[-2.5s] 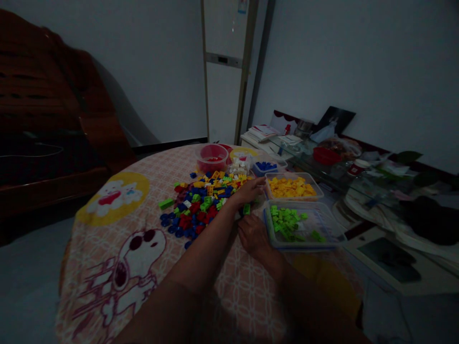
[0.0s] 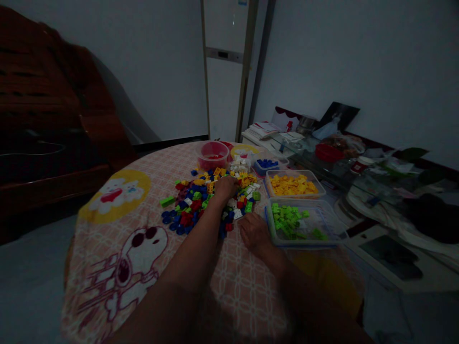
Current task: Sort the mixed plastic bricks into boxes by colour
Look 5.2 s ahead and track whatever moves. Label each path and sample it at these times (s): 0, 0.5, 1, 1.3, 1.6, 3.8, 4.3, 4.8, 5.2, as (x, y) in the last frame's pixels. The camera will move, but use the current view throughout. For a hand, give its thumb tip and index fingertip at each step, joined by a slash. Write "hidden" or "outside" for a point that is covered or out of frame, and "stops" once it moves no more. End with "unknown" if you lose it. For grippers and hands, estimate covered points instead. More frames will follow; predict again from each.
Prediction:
small yellow brick: hidden hidden (234, 182) (241, 178) (265, 181) hidden hidden hidden hidden
left hand: (236, 186)/(238, 184) (234, 188)/(237, 185) (236, 188)/(237, 186) (245, 184)/(246, 181) (266, 188)/(269, 182) unknown

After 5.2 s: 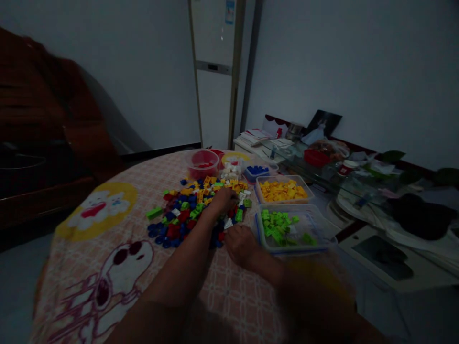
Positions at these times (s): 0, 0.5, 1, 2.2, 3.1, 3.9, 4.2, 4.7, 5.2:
small yellow brick: hidden hidden hidden hidden hidden (233, 198) (235, 188) hidden hidden
left hand: (234, 202)/(238, 201) (219, 185)/(223, 184) (228, 196)/(231, 192) (235, 196)/(238, 194) (232, 199)/(236, 198) (233, 207)/(234, 205) (236, 193)/(236, 192) (260, 197)/(264, 187) (232, 210)/(236, 202)

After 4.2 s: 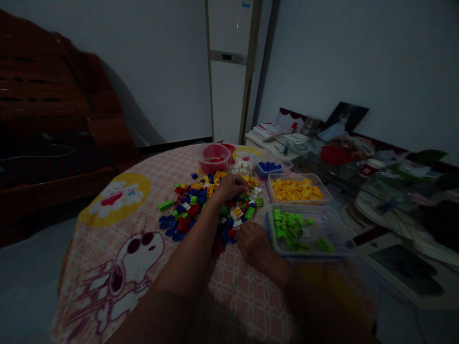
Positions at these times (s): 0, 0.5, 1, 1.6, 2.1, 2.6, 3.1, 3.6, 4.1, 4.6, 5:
yellow square brick: (237, 211) (237, 211) (237, 211) (243, 200) (242, 204) (242, 204) (242, 205) (241, 199) (243, 197) (244, 196) (259, 194)
left hand: (246, 189)/(246, 189) (272, 196)/(276, 185) (242, 207)/(246, 199) (245, 199)/(250, 194) (239, 205)/(248, 200) (243, 209)/(253, 200) (240, 207)/(250, 198) (242, 198)/(246, 194) (239, 203)/(243, 198) (243, 198)/(244, 196) (257, 195)/(260, 192)
right hand: (237, 238)/(236, 238) (238, 238)/(237, 239) (238, 238)/(236, 238) (238, 238)/(237, 238) (246, 231)/(238, 214) (244, 230)/(238, 212) (244, 231)/(237, 216) (244, 231)/(240, 211) (243, 232)/(236, 218) stops

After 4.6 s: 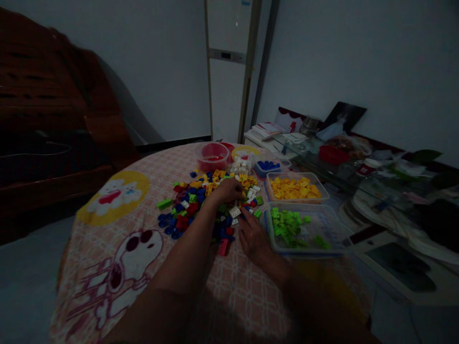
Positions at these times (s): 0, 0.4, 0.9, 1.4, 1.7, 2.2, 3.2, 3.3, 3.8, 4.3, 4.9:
yellow square brick: (243, 195) (257, 192) hidden hidden hidden hidden hidden hidden hidden hidden hidden
left hand: (241, 196)/(243, 194) (256, 194)/(259, 190) (260, 188)/(266, 181) (232, 198)/(238, 197) (230, 196)/(235, 194) (232, 197)/(239, 194) (254, 185)/(258, 179) (246, 185)/(249, 183) (240, 207)/(245, 205) (239, 196)/(241, 196) (268, 188)/(270, 180)

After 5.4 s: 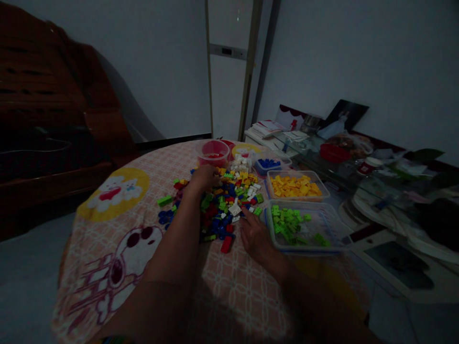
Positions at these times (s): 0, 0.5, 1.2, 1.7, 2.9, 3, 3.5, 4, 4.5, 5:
left hand: (218, 179)/(218, 177) (226, 187)/(231, 180) (247, 181)/(251, 181) (250, 177)/(253, 171) (238, 179)/(239, 182) (248, 180)/(249, 181) (247, 176)/(251, 170) (234, 194)/(232, 187) (241, 186)/(244, 181) (266, 182)/(267, 168)

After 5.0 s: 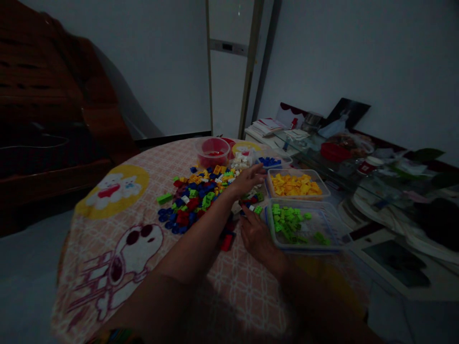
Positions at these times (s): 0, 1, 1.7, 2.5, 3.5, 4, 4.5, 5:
small yellow brick: hidden hidden hidden hidden hidden (196, 178) (194, 166) (199, 170)
left hand: (266, 180)/(268, 166) (241, 191)/(243, 190) (261, 181)/(264, 171) (218, 184)/(218, 180) (184, 174)/(182, 173) (200, 181)/(200, 183) (194, 167)/(196, 164) (200, 176)/(198, 169)

